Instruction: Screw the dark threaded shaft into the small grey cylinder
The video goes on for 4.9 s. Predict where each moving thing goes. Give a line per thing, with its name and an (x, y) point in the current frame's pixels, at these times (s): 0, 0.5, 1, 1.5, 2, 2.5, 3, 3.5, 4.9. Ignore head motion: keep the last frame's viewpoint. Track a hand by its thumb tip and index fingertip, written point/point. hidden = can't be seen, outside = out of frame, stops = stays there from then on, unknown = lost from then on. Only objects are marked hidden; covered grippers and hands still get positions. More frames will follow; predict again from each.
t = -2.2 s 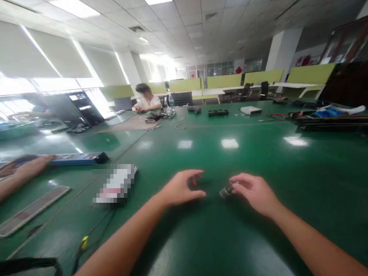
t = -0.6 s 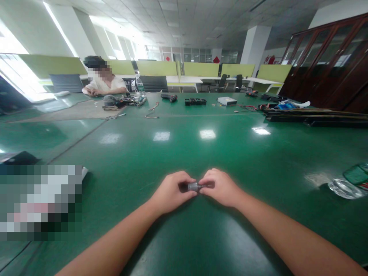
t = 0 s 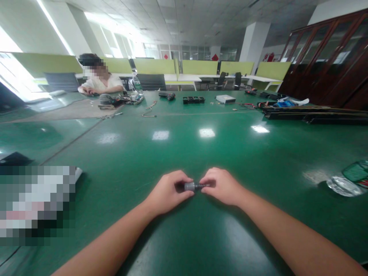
right hand: (203, 191)/(200, 187) (207, 190)/(205, 187) (212, 188)/(210, 186) (210, 188)/(208, 186) (206, 190)/(198, 181) (199, 191)/(198, 188) (202, 191)/(200, 188) (204, 190)/(203, 188) (214, 188)/(211, 187)

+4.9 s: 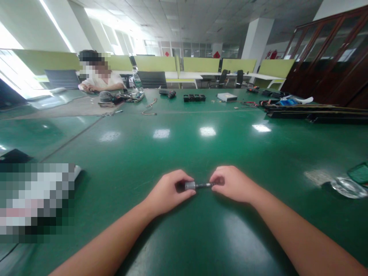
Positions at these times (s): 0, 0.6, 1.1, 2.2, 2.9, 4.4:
right hand: (214, 187)/(211, 186) (207, 191)/(196, 176) (202, 191)/(200, 187) (205, 189)/(203, 187) (209, 188)/(207, 187) (213, 187)/(210, 187)

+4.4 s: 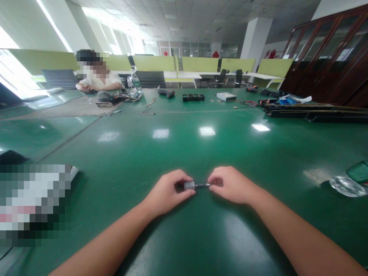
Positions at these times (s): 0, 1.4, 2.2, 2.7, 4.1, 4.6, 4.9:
right hand: (211, 188)/(209, 187) (200, 191)/(197, 188) (203, 189)/(201, 188) (208, 188)/(204, 187) (208, 189)/(205, 188) (206, 191)/(198, 183) (205, 190)/(198, 183)

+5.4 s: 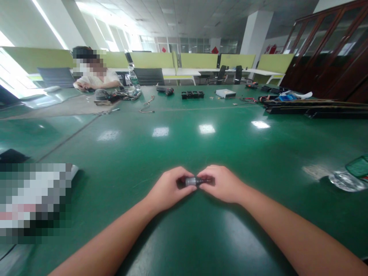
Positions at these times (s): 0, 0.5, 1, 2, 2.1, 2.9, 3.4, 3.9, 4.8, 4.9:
right hand: (202, 187)/(197, 182) (202, 185)/(198, 183) (204, 185)/(200, 184) (219, 180)/(213, 180) (218, 180)/(213, 181) (205, 186)/(200, 182) (202, 186)/(198, 183) (200, 186)/(198, 184) (203, 185)/(200, 184) (203, 185)/(201, 184)

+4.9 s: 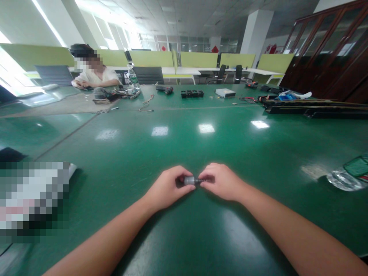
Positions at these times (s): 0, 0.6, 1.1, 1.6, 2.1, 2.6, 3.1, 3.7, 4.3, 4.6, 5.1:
right hand: (202, 184)/(199, 183) (204, 184)/(201, 183) (206, 184)/(203, 183) (208, 183)/(206, 183) (210, 183)/(208, 182) (213, 183)/(210, 182) (215, 182)/(212, 181) (200, 185)/(197, 182) (199, 184)/(197, 182) unknown

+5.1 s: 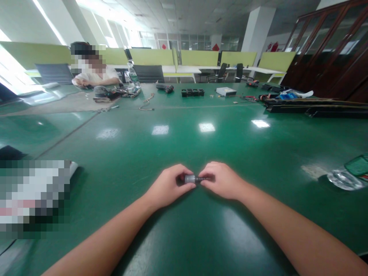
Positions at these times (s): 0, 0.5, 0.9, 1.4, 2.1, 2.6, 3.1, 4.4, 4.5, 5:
right hand: (203, 182)/(199, 181) (204, 182)/(201, 181) (204, 183)/(201, 181) (206, 182)/(204, 182) (210, 182)/(208, 181) (213, 182)/(209, 182) (215, 181)/(212, 180) (201, 182)/(197, 180) stops

